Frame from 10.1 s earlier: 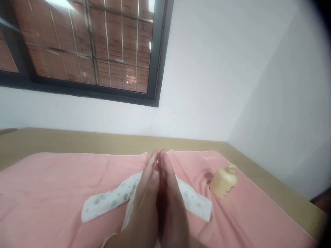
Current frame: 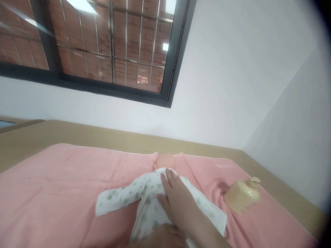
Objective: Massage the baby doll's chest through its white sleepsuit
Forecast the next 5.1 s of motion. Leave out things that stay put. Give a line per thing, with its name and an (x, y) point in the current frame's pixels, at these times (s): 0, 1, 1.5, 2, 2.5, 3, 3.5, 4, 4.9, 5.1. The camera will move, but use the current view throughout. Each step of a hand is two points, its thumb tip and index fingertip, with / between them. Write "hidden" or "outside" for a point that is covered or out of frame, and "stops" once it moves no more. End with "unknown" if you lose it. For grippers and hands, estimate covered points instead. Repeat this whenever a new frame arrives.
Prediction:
baby doll in white patterned sleepsuit: (158, 207) (158, 207) (158, 205) (160, 193) (165, 194) (165, 206) (165, 209) stops
right hand: (160, 196)/(161, 177) (159, 195)/(155, 181) (158, 210)/(153, 191) (171, 181)/(166, 184) (170, 172)/(172, 179) (172, 172)/(175, 183) stops

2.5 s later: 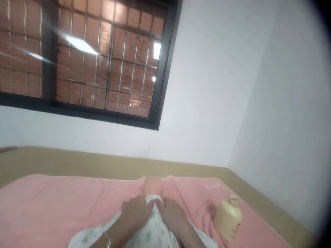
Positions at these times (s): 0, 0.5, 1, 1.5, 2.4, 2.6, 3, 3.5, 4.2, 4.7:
baby doll in white patterned sleepsuit: (153, 227) (151, 245) outside stops

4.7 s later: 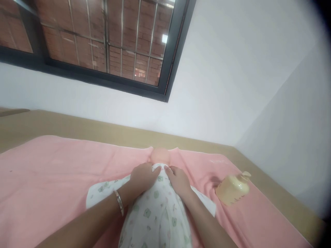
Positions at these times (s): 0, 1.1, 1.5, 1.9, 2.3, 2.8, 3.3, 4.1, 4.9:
left hand: (159, 166)/(154, 173) (159, 177)/(153, 178) (158, 175)/(154, 179) (157, 169)/(152, 178) (157, 171)/(153, 179) (158, 168)/(154, 176) (158, 168)/(153, 175) (154, 171)/(155, 174) (156, 167)/(153, 177)
right hand: (167, 166)/(169, 177) (169, 171)/(167, 178) (167, 174)/(165, 179) (169, 177)/(167, 185) (167, 173)/(166, 183) (166, 172)/(165, 181) (168, 171)/(168, 180) (169, 168)/(167, 181) (165, 171)/(166, 177)

